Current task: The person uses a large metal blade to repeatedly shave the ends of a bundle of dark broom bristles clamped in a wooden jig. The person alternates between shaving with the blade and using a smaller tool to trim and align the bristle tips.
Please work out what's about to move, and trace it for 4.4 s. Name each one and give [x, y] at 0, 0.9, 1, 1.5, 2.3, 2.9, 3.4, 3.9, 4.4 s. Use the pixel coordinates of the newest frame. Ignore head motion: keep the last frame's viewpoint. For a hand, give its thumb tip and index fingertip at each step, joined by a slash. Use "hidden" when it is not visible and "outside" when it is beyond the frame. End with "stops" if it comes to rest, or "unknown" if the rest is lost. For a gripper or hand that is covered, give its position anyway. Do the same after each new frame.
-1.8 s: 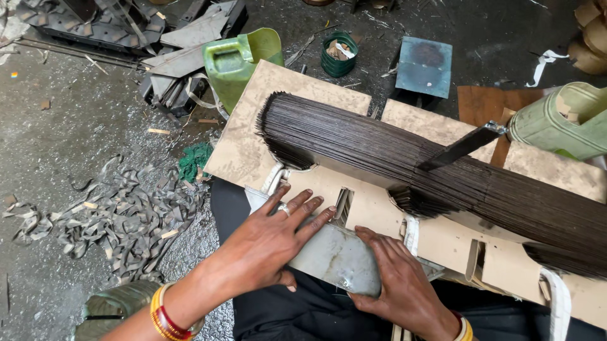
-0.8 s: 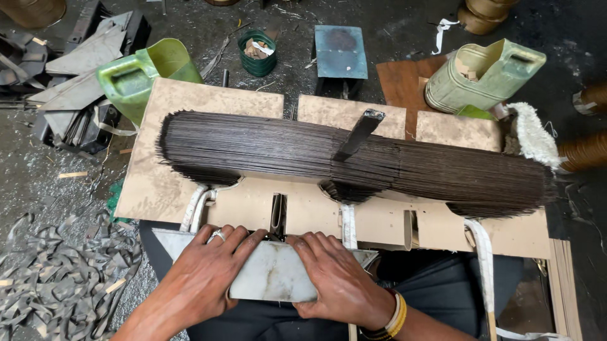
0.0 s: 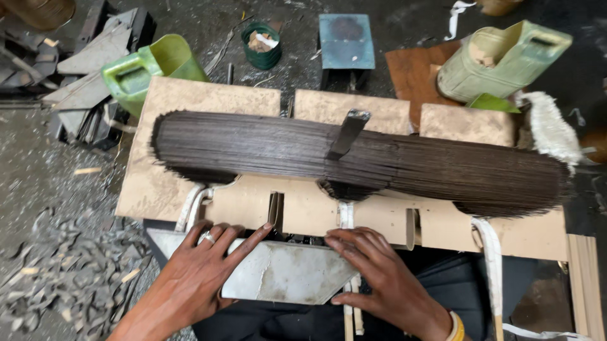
gray trapezoid metal sheet: [266, 270] [273, 268] [273, 269] [285, 252] [73, 120] [154, 176] stops
left hand: [227, 304]/[263, 222] [254, 312]/[273, 229] [255, 317]/[272, 229] [263, 254]/[266, 228] [63, 156]/[49, 139] [134, 182]/[127, 159] [278, 303]/[284, 223] [279, 308]/[283, 226] [278, 306]/[283, 228]
right hand: [331, 306]/[326, 236] [369, 269]/[350, 246] [371, 268]/[353, 246] [381, 259]/[361, 234] [379, 155]/[387, 129] [365, 264]/[354, 249] [369, 263]/[351, 240] [372, 264]/[353, 240] [376, 262]/[354, 244]

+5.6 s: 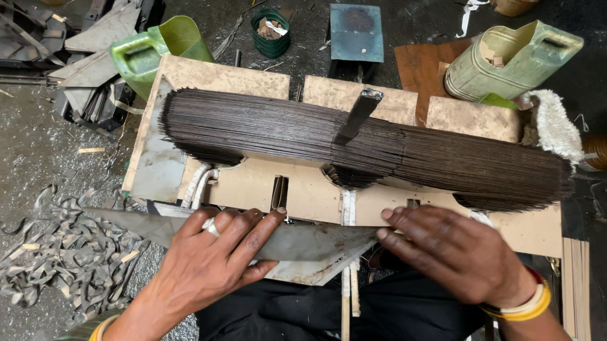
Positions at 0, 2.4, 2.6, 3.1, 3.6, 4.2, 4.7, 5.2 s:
dark narrow knife tool: [358, 116] [458, 207] [452, 208] [471, 206] [462, 197] [439, 185] [421, 182] [432, 198]
gray trapezoid metal sheet: [247, 237] [94, 194] [120, 192] [158, 194] [167, 197] [175, 205] [189, 204] [187, 193]
left hand: [270, 265]/[274, 209] [128, 230]/[121, 208] [128, 224]/[122, 201] [136, 211]/[131, 188] [141, 216]/[137, 191] [145, 230]/[142, 207] [154, 239]/[156, 212] [152, 220]/[154, 198]
right hand: [397, 253]/[389, 221] [447, 219]/[453, 205] [430, 221]/[437, 206] [458, 214]/[465, 202] [447, 207]/[453, 194] [420, 193]/[423, 177] [416, 193]/[415, 185] [420, 202]/[418, 199]

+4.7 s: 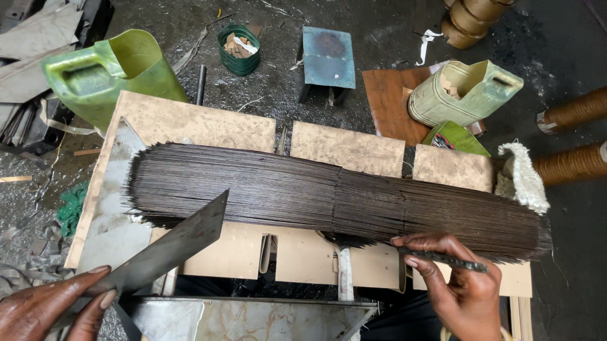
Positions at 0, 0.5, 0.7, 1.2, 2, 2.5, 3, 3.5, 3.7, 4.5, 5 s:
dark narrow knife tool: [425, 254] [430, 266] [427, 264] [429, 271] [389, 288] [382, 298] [378, 293] [375, 293] [374, 293] [379, 318] [372, 298]
gray trapezoid metal sheet: [152, 260] [150, 249] [132, 252] [126, 252] [228, 239] [268, 233] [261, 240] [263, 243] [347, 237] [508, 268] [407, 244]
left hand: [105, 306]/[107, 271] [103, 284]/[105, 255] [95, 282]/[92, 253] [87, 275]/[92, 247] [243, 254]/[272, 224] [263, 250]/[307, 224] [253, 258]/[291, 227] [268, 255]/[297, 230] [312, 246]/[321, 232] [435, 263]/[459, 252] [365, 249]/[380, 235]
right hand: [415, 257]/[413, 249] [416, 264]/[415, 260] [417, 263]/[413, 256] [424, 274]/[429, 263] [391, 288]/[384, 289] [390, 300]/[379, 298] [381, 292]/[378, 295] [374, 292]/[374, 292] [373, 294]/[374, 293] [368, 293]/[370, 293] [368, 291]/[373, 292]

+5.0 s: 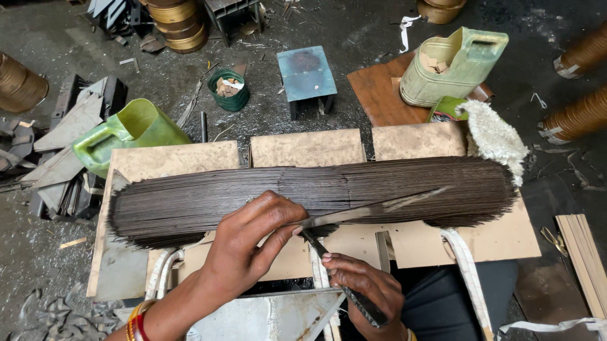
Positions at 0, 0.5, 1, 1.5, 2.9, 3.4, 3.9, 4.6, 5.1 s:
dark narrow knife tool: [343, 279] [342, 279] [372, 287] [308, 175] [298, 184] stops
gray trapezoid metal sheet: [332, 217] [246, 232] [223, 227] [219, 233] [197, 229] stops
left hand: [297, 229]/[301, 213] [270, 237]/[289, 217] [240, 234]/[265, 215] [245, 218]/[249, 206] [135, 276]/[137, 240] [133, 268]/[136, 239] [145, 255]/[140, 241] [143, 267]/[140, 242] [145, 254]/[138, 243]
right hand: [339, 274]/[339, 272] [346, 271]/[340, 268] [381, 272]/[378, 264] [334, 186]/[347, 168] [267, 225]/[261, 213] [271, 225]/[261, 213] [268, 228]/[255, 217] stops

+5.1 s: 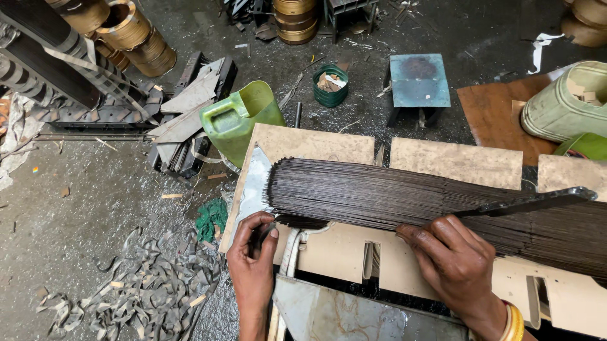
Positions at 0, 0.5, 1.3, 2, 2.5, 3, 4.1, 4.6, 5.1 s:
gray trapezoid metal sheet: [337, 223] [336, 225] [346, 238] [340, 226] [342, 224] [342, 223] [336, 218] [343, 220] [332, 231]
left hand: [275, 231]/[271, 218] [272, 244]/[268, 222] [274, 265]/[276, 225] [282, 239]/[277, 227] [289, 233]/[283, 224] [293, 225]/[284, 220] [288, 217]/[280, 213] [289, 226]/[292, 210] [270, 232]/[280, 215]
right hand: [413, 241]/[404, 227] [409, 239]/[405, 228] [440, 269]/[426, 245] [414, 245]/[405, 228] [414, 241]/[407, 225] [412, 240]/[404, 224] [420, 239]/[388, 215] [412, 245]/[393, 221] [398, 254]/[400, 247]

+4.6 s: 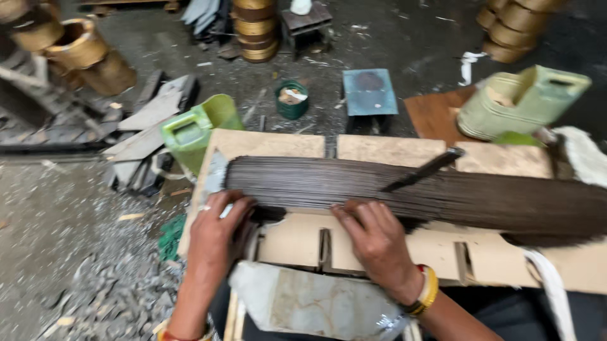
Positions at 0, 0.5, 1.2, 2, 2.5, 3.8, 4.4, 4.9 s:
gray trapezoid metal sheet: [294, 207] [287, 221] [282, 225] [299, 221] [314, 212] hidden hidden hidden
stack of gray metal plates: [318, 303] [318, 303] [318, 303] [318, 303] [318, 303] [331, 288] [317, 294] [325, 292]
left hand: [246, 219]/[247, 203] [230, 230]/[239, 213] [224, 226]/[230, 216] [239, 240]/[247, 221] [266, 238]/[270, 202] [266, 288]/[272, 251] [266, 303]/[269, 260] [269, 300]/[275, 260]
right hand: [356, 225]/[338, 204] [343, 232]/[344, 225] [346, 238]/[348, 233] [353, 230]/[356, 225] [365, 238]/[356, 211] [342, 323]/[340, 259] [338, 332]/[333, 271] [345, 323]/[346, 268]

